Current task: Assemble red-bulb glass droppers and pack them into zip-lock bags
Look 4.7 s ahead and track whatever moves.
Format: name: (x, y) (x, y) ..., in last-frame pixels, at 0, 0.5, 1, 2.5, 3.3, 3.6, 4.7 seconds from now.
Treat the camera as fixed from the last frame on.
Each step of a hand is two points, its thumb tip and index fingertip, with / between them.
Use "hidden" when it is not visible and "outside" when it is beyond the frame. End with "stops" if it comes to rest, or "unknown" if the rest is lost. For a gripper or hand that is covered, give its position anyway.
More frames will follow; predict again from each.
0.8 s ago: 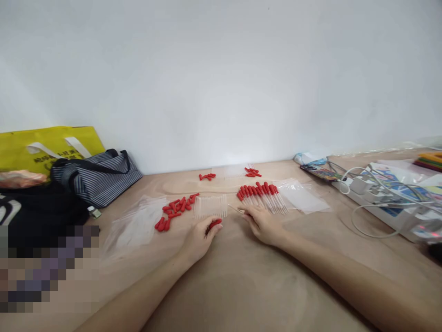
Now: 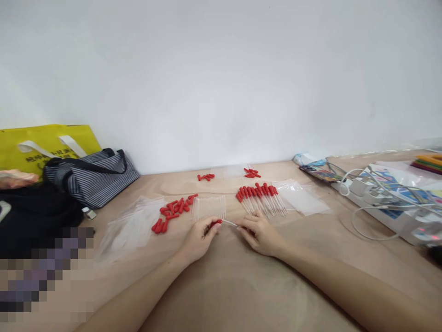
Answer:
red rubber bulb: (215, 223) (215, 233) (217, 239) (240, 197) stops
clear glass dropper tube: (231, 223) (232, 231) (232, 235) (245, 207) hidden hidden (246, 209)
red rubber bulb: hidden hidden hidden hidden (165, 221) (176, 222) (221, 227)
clear glass dropper tube: hidden hidden hidden hidden (226, 208) (235, 199) (237, 226)
left hand: (220, 225)/(224, 225) (223, 233)/(224, 237) (225, 238)/(225, 243) (212, 235)/(211, 238) (167, 226)/(163, 230) (165, 223)/(164, 224) (224, 230)/(227, 229)
right hand: (240, 230)/(233, 227) (242, 231)/(235, 232) (239, 234)/(236, 238) (240, 211)/(239, 211) (226, 208)/(227, 202) (237, 205)/(232, 199) (246, 231)/(242, 233)

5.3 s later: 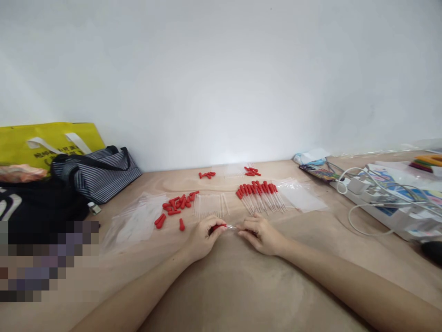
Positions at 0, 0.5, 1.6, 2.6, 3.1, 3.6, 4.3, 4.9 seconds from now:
red rubber bulb: (218, 227) (221, 234) (224, 230) (254, 187) hidden hidden hidden hidden
clear glass dropper tube: (234, 228) (237, 232) (234, 229) (260, 199) hidden hidden hidden hidden
red rubber bulb: (182, 224) (182, 224) (182, 224) (182, 224) (177, 223) (174, 221) (216, 223) (218, 227)
clear glass dropper tube: hidden hidden hidden hidden hidden (223, 205) (237, 213) (233, 223)
left hand: (225, 226)/(227, 231) (228, 233)/(229, 239) (225, 231)/(230, 232) (217, 233)/(218, 234) (199, 223)/(197, 221) (172, 223)/(173, 217) (218, 226)/(219, 225) (222, 228)/(226, 224)
right hand: (241, 234)/(237, 235) (243, 233)/(238, 235) (237, 232)/(233, 235) (257, 194)/(255, 194) (244, 201)/(243, 202) (229, 205)/(229, 199) (246, 219)/(242, 222) (239, 228)/(235, 228)

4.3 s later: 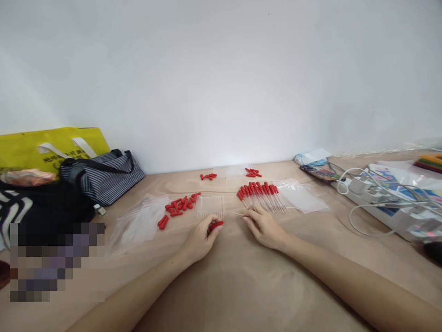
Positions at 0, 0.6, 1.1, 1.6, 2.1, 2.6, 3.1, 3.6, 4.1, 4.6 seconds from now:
red rubber bulb: (216, 224) (218, 227) (217, 229) (219, 237) (220, 240) (218, 234) (251, 190) hidden hidden hidden
clear glass dropper tube: (238, 214) (234, 224) (232, 230) (234, 235) (234, 238) (233, 232) (257, 201) hidden hidden hidden
left hand: (219, 227)/(220, 226) (224, 229)/(227, 225) (223, 229)/(226, 232) (226, 237)/(228, 242) (227, 241)/(227, 247) (225, 234)/(228, 234) (216, 234)/(221, 234) (216, 235)/(221, 234) (180, 212)/(180, 211) (183, 213)/(183, 213)
right hand: (246, 220)/(242, 223) (240, 229)/(236, 229) (238, 235)/(234, 236) (240, 235)/(239, 237) (238, 238)/(237, 242) (237, 236)/(236, 235) (258, 197)/(256, 196) (250, 200)/(249, 200) (227, 207)/(228, 205) (225, 204)/(229, 200)

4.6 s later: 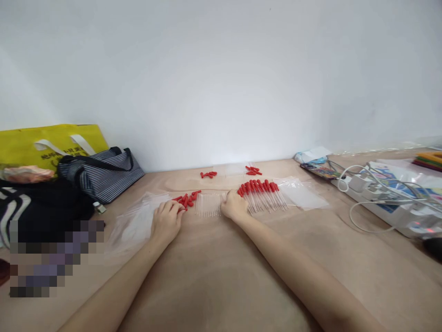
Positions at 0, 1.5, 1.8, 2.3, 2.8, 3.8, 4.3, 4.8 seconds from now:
red rubber bulb: (178, 209) (218, 223) (220, 228) (220, 232) (217, 227) (236, 191) stops
clear glass dropper tube: (223, 205) (233, 224) (233, 228) (233, 229) (231, 227) (240, 203) stops
red rubber bulb: hidden (165, 218) (165, 218) (165, 218) (165, 218) (165, 218) (165, 219) (202, 215)
clear glass dropper tube: hidden (232, 204) (232, 204) (232, 204) (232, 204) (231, 203) (230, 203) (240, 210)
left hand: (183, 210)/(183, 211) (222, 224)/(224, 225) (224, 229)/(226, 232) (227, 232)/(228, 236) (222, 228)/(224, 231) (205, 222)/(205, 224) (169, 221)/(166, 221) (201, 218)/(206, 212)
right hand: (226, 202)/(230, 197) (238, 228)/(231, 226) (239, 229)/(233, 230) (236, 229)/(233, 233) (237, 231)/(232, 230) (234, 200)/(235, 199) (232, 200)/(231, 199) (247, 217)/(239, 214)

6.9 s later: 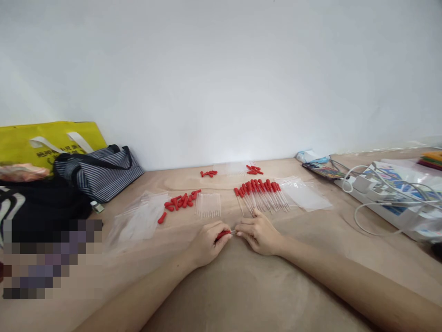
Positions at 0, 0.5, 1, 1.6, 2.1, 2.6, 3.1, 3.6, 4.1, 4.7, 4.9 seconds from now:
red rubber bulb: (223, 234) (216, 227) (238, 191) stops
clear glass dropper tube: (236, 231) (232, 228) (242, 203) hidden hidden hidden (241, 205) (241, 205) (241, 205) (241, 205) hidden
red rubber bulb: (162, 219) (162, 219) (162, 219) (162, 216) (163, 214) (206, 214) (220, 216) (216, 224) (218, 231) (215, 227) (228, 201)
clear glass dropper tube: hidden hidden hidden (219, 205) (217, 205) (232, 207) (233, 215) (232, 223) (232, 228) (230, 229) (240, 208)
left hand: (230, 234)/(231, 239) (221, 229)/(224, 225) (215, 233)/(211, 238) (181, 213)/(177, 215) (159, 216)/(159, 217) (208, 216)/(211, 216) (225, 220)/(227, 220) (224, 224)/(227, 227) (227, 231)/(228, 236) (221, 230)/(224, 223) (214, 233)/(213, 228)
right hand: (239, 232)/(236, 236) (243, 231)/(242, 232) (242, 201)/(240, 199) (235, 206)/(236, 209) (217, 203)/(222, 205) (233, 210)/(232, 211) (244, 221)/(235, 219) (241, 228)/(234, 227) (237, 228)/(233, 233) (238, 232)/(233, 232) (243, 212)/(238, 207)

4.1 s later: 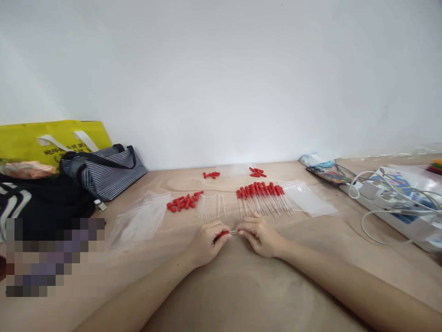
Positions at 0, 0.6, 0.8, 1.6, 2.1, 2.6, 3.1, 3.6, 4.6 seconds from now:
red rubber bulb: (222, 234) (219, 230) (232, 203) (238, 194) stops
clear glass dropper tube: (235, 231) (234, 232) (244, 212) (243, 208) stops
red rubber bulb: hidden hidden hidden hidden (193, 195) (215, 212) (218, 226) (217, 230) (219, 241)
clear glass dropper tube: (224, 205) (224, 205) (224, 205) (224, 205) (225, 205) (237, 204) (235, 223) (232, 231) (233, 238)
left hand: (230, 234)/(231, 239) (224, 233)/(227, 226) (216, 235)/(216, 231) (211, 223)/(211, 227) (198, 195)/(194, 198) (216, 213)/(216, 212) (222, 229)/(225, 230) (224, 232)/(225, 235) (227, 240)/(226, 248)
right hand: (241, 231)/(236, 236) (242, 236)/(236, 236) (246, 216)/(241, 210) (237, 218)/(237, 221) (224, 204)/(227, 205) (240, 198)/(240, 200) (245, 229)/(238, 229) (241, 237)/(238, 237) (238, 237)/(234, 241)

